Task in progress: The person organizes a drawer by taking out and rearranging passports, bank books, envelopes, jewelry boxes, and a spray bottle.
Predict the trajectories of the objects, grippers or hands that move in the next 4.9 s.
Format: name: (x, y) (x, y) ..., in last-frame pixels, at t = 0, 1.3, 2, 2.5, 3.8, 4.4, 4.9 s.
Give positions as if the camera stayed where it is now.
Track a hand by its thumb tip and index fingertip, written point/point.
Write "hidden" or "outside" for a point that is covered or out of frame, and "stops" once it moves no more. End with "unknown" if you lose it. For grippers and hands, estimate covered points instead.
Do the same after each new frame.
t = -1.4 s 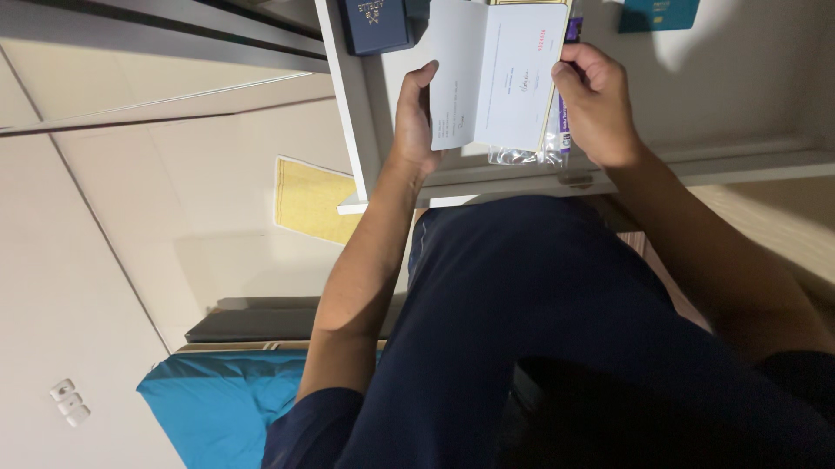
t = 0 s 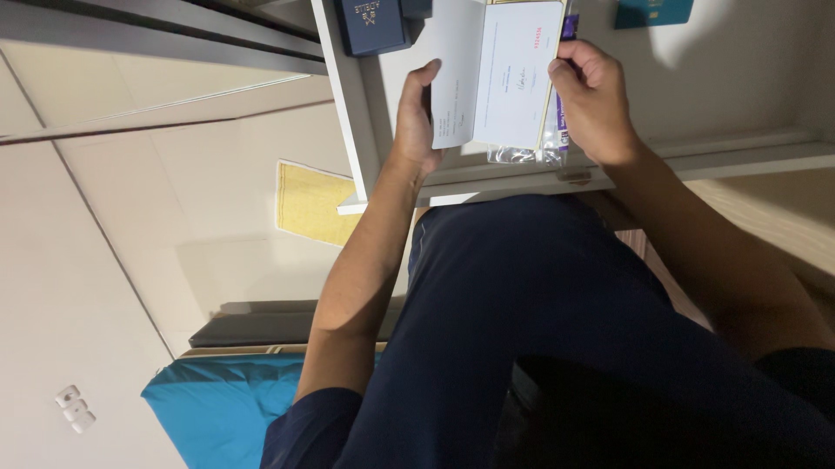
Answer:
blue bank book: (502, 74) (536, 75) (571, 70) (625, 103) (637, 108) (585, 48) (529, 160)
cream Goldmart envelope: hidden (487, 84) (516, 74) (602, 44) (615, 50) (532, 71) (519, 77)
clear plastic sleeve with white and purple papers: (532, 152) (458, 67) (458, 51) (476, 74) (478, 50) (477, 34) (498, 174)
left hand: (433, 64)/(469, 64) (480, 81)/(486, 77) (481, 74)/(487, 64) (458, 72)/(461, 83) (455, 77)/(451, 97) (496, 87)/(495, 111) (510, 97)/(512, 77)
right hand: (551, 64)/(536, 61) (558, 61)/(559, 54) (553, 71)/(551, 70) (639, 29)/(622, 50) (641, 50)/(629, 58) (570, 72)/(603, 10) (571, 74)/(588, 41)

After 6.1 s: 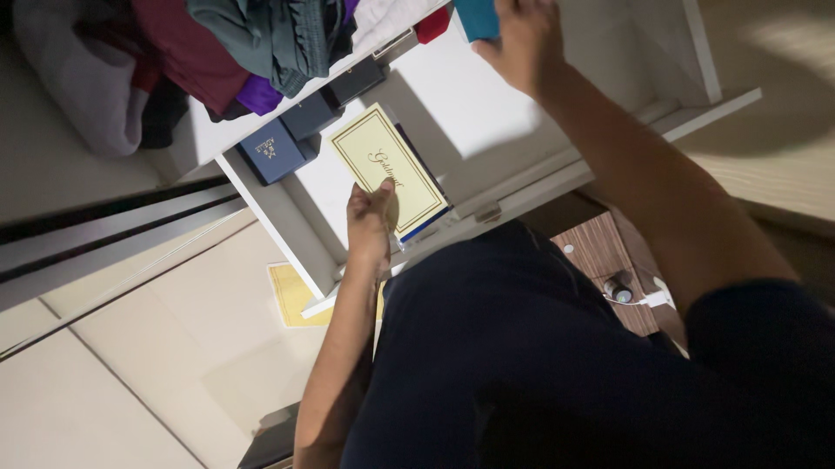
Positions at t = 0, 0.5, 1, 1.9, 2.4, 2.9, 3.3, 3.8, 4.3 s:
blue bank book: (425, 223) (432, 218) (437, 210) hidden hidden hidden hidden hidden hidden
cream Goldmart envelope: (389, 169) (398, 163) (406, 155) (489, 81) hidden hidden hidden hidden hidden
clear plastic sleeve with white and purple papers: (437, 231) (440, 226) (454, 216) hidden hidden hidden hidden hidden hidden
left hand: (387, 182)/(380, 193) (396, 178)/(394, 179) (404, 168)/(401, 161) (451, 145)/(453, 142) (430, 170)/(434, 168) (376, 154)/(428, 156) (371, 233)/(457, 238) (464, 362)/(473, 344) (505, 363)/(509, 354)

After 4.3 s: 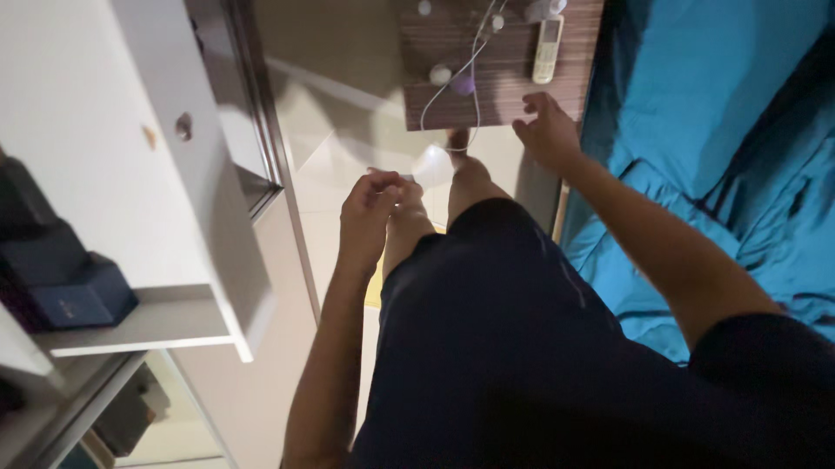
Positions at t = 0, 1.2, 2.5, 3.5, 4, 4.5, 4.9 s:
white spray bottle: (544, 9) (545, 56) (369, 252) (202, 31) (102, 257) outside (10, 96)
left hand: (397, 191)/(399, 178) (458, 176)/(447, 164) (388, 245)/(372, 230) (247, 334)/(217, 330) (130, 371)/(124, 367) (97, 273)/(92, 271) (111, 280)/(143, 253)
right hand: (517, 124)/(527, 101) (552, 62)/(563, 44) (376, 277)/(350, 245) (222, 154)/(191, 99) (35, 257)/(16, 221) outside outside

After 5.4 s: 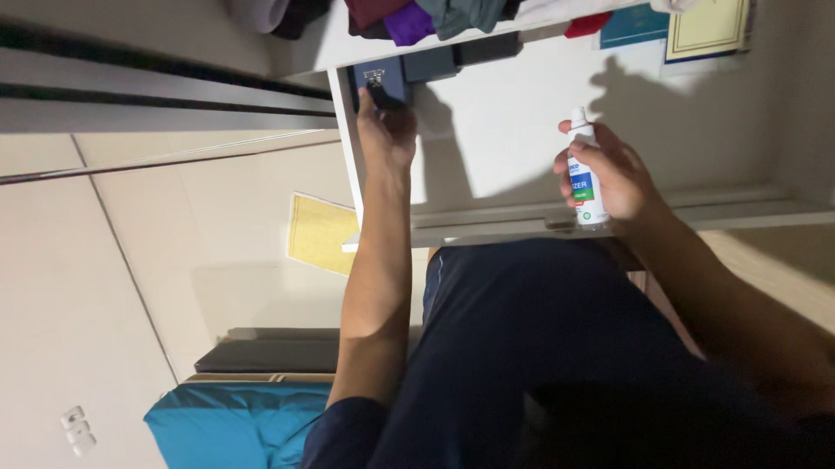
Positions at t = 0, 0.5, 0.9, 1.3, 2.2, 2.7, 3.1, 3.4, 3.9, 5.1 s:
white spray bottle: (584, 172) (602, 174) (595, 192) (567, 177) (560, 160) (575, 162) (525, 199) (597, 156) (559, 146) (656, 95)
blue Adelle jewelry box: (380, 82) (385, 110) (437, 146) (448, 145) (497, 141) (490, 134) (479, 129) (427, 131) (388, 106) (381, 84)
left hand: (361, 91)/(385, 92) (383, 121)/(393, 118) (431, 162)/(427, 149) (440, 162)/(435, 149) (490, 153)/(474, 153) (480, 149)/(475, 150) (456, 141)/(482, 148) (415, 147)/(437, 146) (375, 123)/(397, 124) (404, 164)/(414, 159)
right hand: (577, 144)/(562, 132) (595, 152)/(588, 109) (596, 163)/(553, 124) (570, 164)/(564, 115) (544, 162)/(545, 135) (559, 161)/(561, 137) (518, 198)/(510, 181) (575, 158)/(574, 135) (542, 147)/(546, 125) (651, 83)/(681, 62)

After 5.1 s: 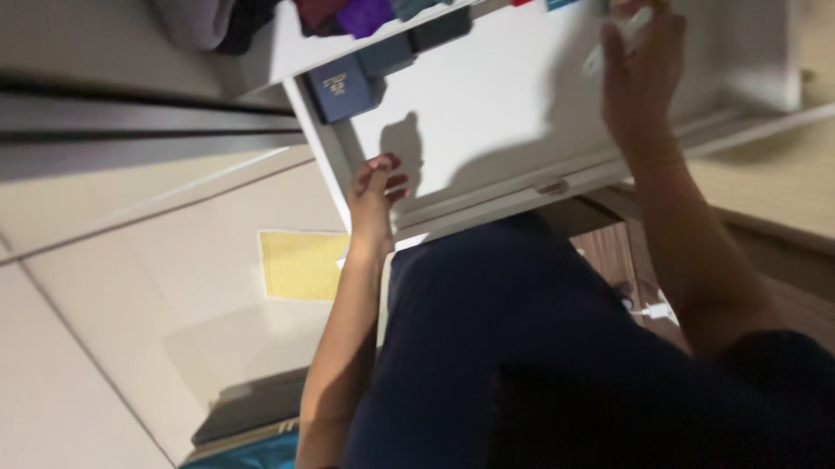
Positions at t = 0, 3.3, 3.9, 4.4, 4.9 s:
blue bank book: hidden hidden (576, 32) (513, 172) hidden
cream Goldmart envelope: hidden (568, 5) outside (530, 112) (400, 141)
clear plastic sleeve with white and purple papers: hidden (573, 38) (576, 42) (507, 183) (401, 51)
left hand: (383, 163)/(391, 157) (471, 160)/(473, 162) (462, 159)/(464, 161) (505, 117)/(490, 100) (402, 151)/(382, 107)
right hand: (608, 32)/(634, 5) outside outside (536, 125)/(550, 82) (494, 144)/(407, 107)

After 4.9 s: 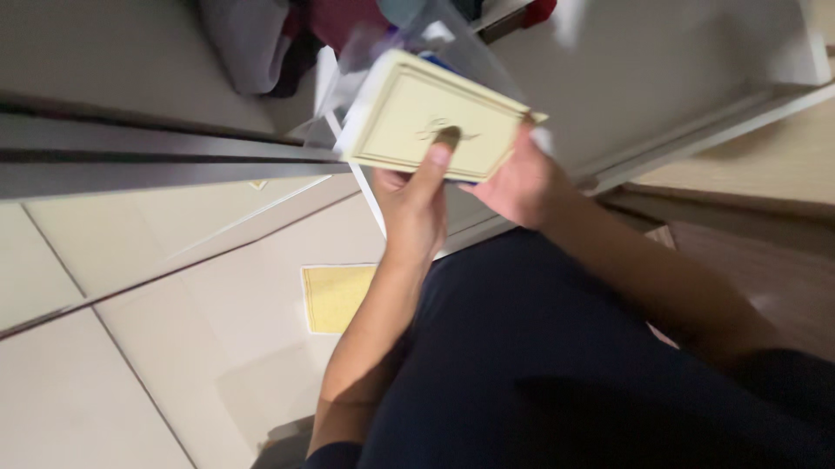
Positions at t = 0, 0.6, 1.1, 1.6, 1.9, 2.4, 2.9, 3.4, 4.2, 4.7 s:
cream Goldmart envelope: (441, 124) (407, 193) (480, 141) (426, 155) (421, 155) (435, 164) (563, 98) (641, 24) (616, 39) (616, 39)
clear plastic sleeve with white and purple papers: (437, 46) (354, 169) (417, 136) (442, 117) (443, 111) (448, 176) hidden hidden hidden hidden
plain dark blue jewelry box: (413, 83) (413, 83) (413, 83) (413, 83) (413, 83) (413, 83) (413, 83) (413, 83) (407, 87) (415, 105)
left hand: (440, 146)/(419, 113) (401, 263)/(352, 118) (373, 193)/(315, 145) (380, 216)/(366, 202) (394, 215)/(381, 204) (420, 165)/(466, 154) (500, 153)/(456, 138) (402, 149)/(391, 144) (440, 194)/(438, 183) (430, 181)/(423, 168)
right hand: (525, 125)/(442, 108) (458, 165)/(432, 170) (509, 149)/(513, 140) (450, 147)/(448, 128) (444, 144)/(439, 127) (470, 196)/(492, 169) (590, 121)/(602, 104) (661, 37)/(683, 11) (420, 108)/(410, 66) (430, 148)/(411, 88)

